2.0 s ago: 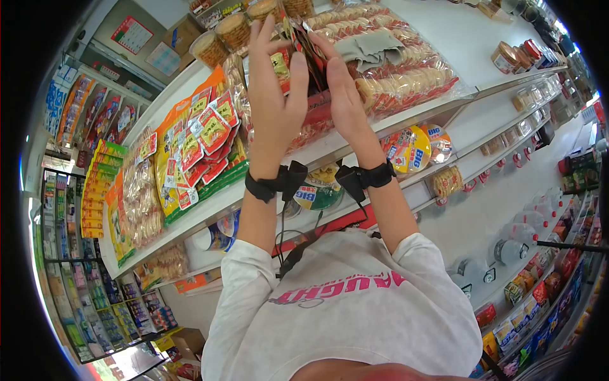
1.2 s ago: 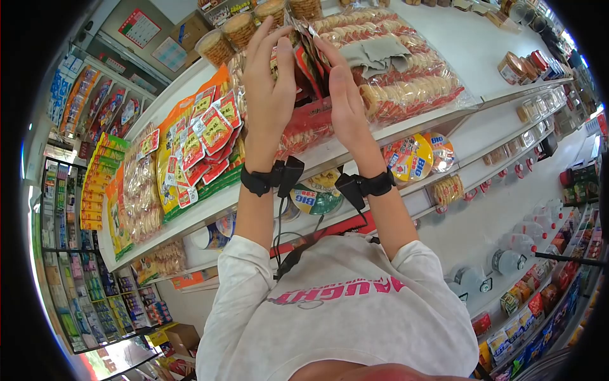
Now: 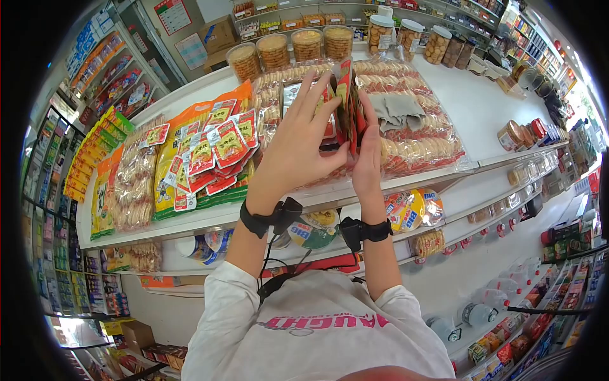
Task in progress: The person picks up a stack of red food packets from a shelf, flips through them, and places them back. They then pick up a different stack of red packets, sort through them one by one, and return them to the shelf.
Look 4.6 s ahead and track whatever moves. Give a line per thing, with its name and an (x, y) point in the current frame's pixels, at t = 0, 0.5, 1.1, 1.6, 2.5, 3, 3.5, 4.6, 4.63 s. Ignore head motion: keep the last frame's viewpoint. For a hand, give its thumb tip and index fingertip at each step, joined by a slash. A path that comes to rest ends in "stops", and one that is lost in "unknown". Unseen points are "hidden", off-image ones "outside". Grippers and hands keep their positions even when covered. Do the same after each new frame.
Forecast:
bunch of red snack packets: (348, 107) (348, 102) (351, 103) (346, 103) (344, 100) (338, 93) (350, 104) stops
left hand: (342, 142)/(343, 95) (341, 115)/(339, 106) (356, 120)/(350, 80) (330, 110)/(335, 86) (328, 108)/(326, 76) (326, 109)/(316, 75) (328, 124)/(342, 80) (338, 123)/(336, 92) (340, 124)/(337, 92)
right hand: (377, 122)/(361, 93) (376, 122)/(361, 91) (365, 124)/(363, 93) (348, 128)/(362, 112) (348, 118)/(355, 116) (339, 110)/(340, 96) (358, 113)/(368, 85) (351, 107)/(352, 87) (355, 105)/(355, 85)

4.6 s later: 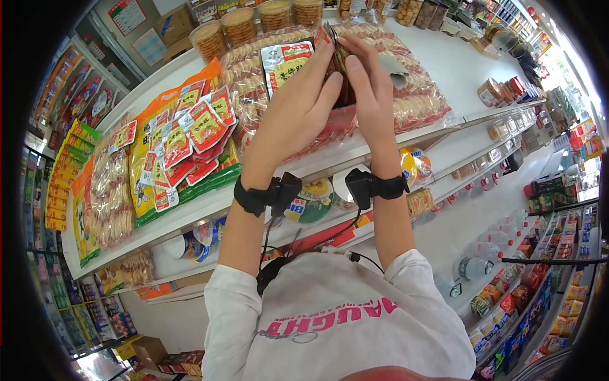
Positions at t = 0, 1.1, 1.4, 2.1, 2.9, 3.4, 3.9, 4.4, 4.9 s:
bunch of red snack packets: (338, 65) (334, 64) (329, 67) (321, 54) (324, 62) stops
left hand: (337, 81)/(327, 49) (325, 78)/(316, 44) (310, 72)/(307, 41) (309, 80)/(295, 36) (218, 250)/(214, 238) (160, 285)/(149, 271) (130, 294)/(124, 287) (122, 233)/(114, 226) (122, 232)/(111, 221)
right hand: (350, 60)/(346, 41) (353, 60)/(347, 35) (344, 55)/(338, 45) (319, 63)/(332, 33) (380, 244)/(389, 222) (388, 240)/(380, 218) (387, 231)/(378, 215) (195, 253)/(190, 240) (152, 180)/(140, 148)

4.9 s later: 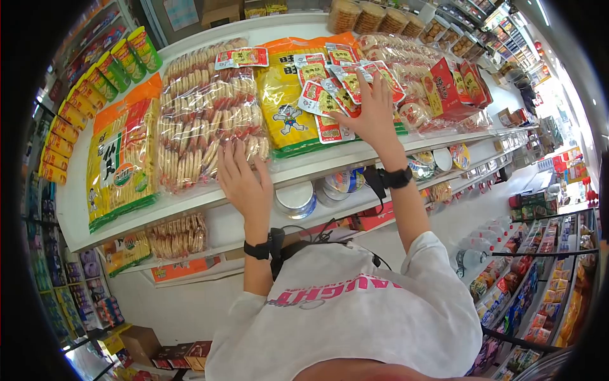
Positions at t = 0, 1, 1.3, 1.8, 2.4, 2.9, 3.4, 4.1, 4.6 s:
stack of red snack packets: (242, 58) (242, 58) (242, 57) (273, 149) (300, 184) (354, 159) (348, 152) (317, 177) (319, 167)
red snack packet with yellow label: hidden hidden hidden (359, 89) (359, 89) (379, 104) (384, 123) hidden hidden
red snack packet with yellow label: hidden hidden hidden hidden hidden hidden (390, 90) (360, 124) (341, 172)
left hand: (256, 159)/(240, 142) (287, 139)/(278, 132) (282, 137)/(275, 133) (273, 156)/(259, 143) (314, 183)/(296, 163) (353, 152)/(349, 140) (360, 147)/(349, 134) (310, 168)/(316, 151) (307, 168)/(307, 157)
right hand: (341, 107)/(364, 72) (267, 90)/(272, 71) (263, 83)/(264, 66) (333, 220)/(315, 192) (382, 111)/(382, 98) (391, 119)/(389, 108) (384, 178)/(382, 158) (375, 136)/(386, 124) (356, 181)/(357, 156)

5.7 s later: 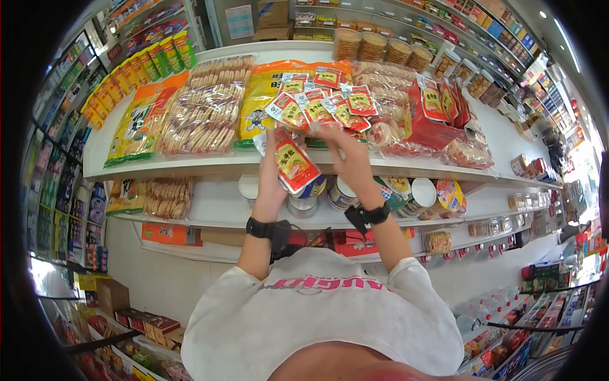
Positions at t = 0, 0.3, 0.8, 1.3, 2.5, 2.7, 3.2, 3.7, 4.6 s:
stack of red snack packets: (290, 162) (299, 154) (294, 145) (294, 142) (330, 129) (335, 123) (357, 127) (359, 131) (367, 141)
red snack packet with yellow label: (318, 110) (326, 137) (323, 122) (325, 120) hidden hidden hidden hidden hidden
left hand: (267, 132)/(289, 132) (277, 130)/(301, 126) (275, 134)/(288, 126) (293, 135)/(291, 126) (331, 149)/(322, 123) (338, 147)/(330, 120) (351, 144)/(359, 112) (358, 154)/(355, 113) (360, 164)/(364, 131)
right hand: (327, 144)/(322, 134) (316, 170)/(309, 160) (304, 158)/(307, 140) (302, 155)/(315, 133) (334, 134)/(347, 115) (339, 133)/(350, 114) (351, 142)/(354, 114) (344, 138)/(370, 120) (365, 134)/(393, 125)

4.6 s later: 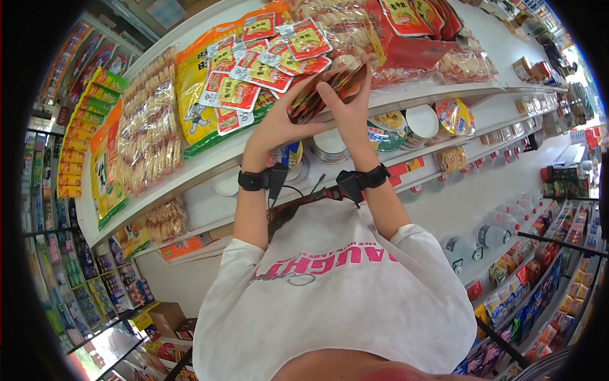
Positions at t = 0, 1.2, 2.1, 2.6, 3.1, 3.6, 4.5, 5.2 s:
stack of red snack packets: (325, 92) (303, 90) (284, 96) (258, 105) (253, 101) (256, 105) (246, 109) (244, 107)
red snack packet with yellow label: (305, 41) (305, 41) (305, 41) (305, 41) (305, 41) (305, 41) hidden (301, 58)
left hand: (325, 126)/(318, 78) (289, 109)/(282, 95) (290, 123)/(273, 95) (266, 119)/(245, 100) (270, 120)/(243, 99) (265, 124)/(230, 97) (255, 116)/(231, 99) (248, 105)/(235, 94)
right hand: (316, 87)/(356, 57) (291, 109)/(336, 61) (301, 93)/(312, 62) (257, 112)/(284, 74) (249, 124)/(281, 72) (254, 134)/(287, 70) (256, 129)/(268, 76) (290, 89)/(288, 69)

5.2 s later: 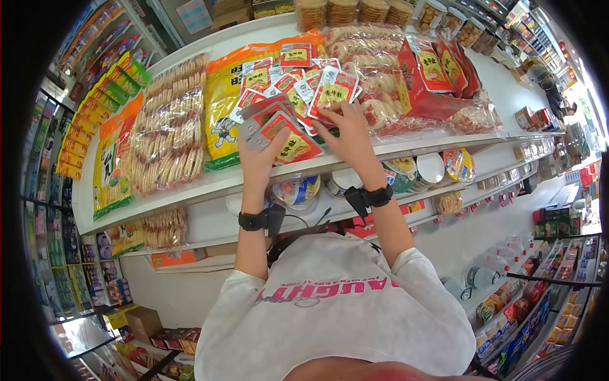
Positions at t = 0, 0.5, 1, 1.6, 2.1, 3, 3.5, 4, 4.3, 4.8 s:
stack of red snack packets: (281, 133) (291, 138) (293, 140) (290, 143) (288, 135) (287, 135) (286, 145) (286, 144) stops
red snack packet with yellow label: (333, 95) (315, 100) (318, 106) (322, 106) (291, 111) hidden hidden hidden hidden hidden
red snack packet with yellow label: hidden hidden hidden hidden (308, 93) (308, 93) (319, 96) (317, 103) (320, 98) (299, 113)
left hand: (286, 132)/(273, 118) (304, 145)/(287, 123) (307, 148)/(289, 122) (304, 144)/(272, 106) (306, 146)/(270, 108) (305, 147)/(283, 121) (305, 149)/(287, 127) (305, 149)/(288, 128) (305, 149)/(288, 128) (307, 148)/(260, 106)
right hand: (323, 124)/(325, 105) (316, 119)/(321, 88) (319, 129)/(333, 100) (332, 116)/(339, 104) (324, 126)/(323, 111) (317, 142)/(317, 127) (316, 121)/(317, 104) (320, 123)/(332, 100) (327, 118)/(338, 95) (322, 134)/(319, 120)

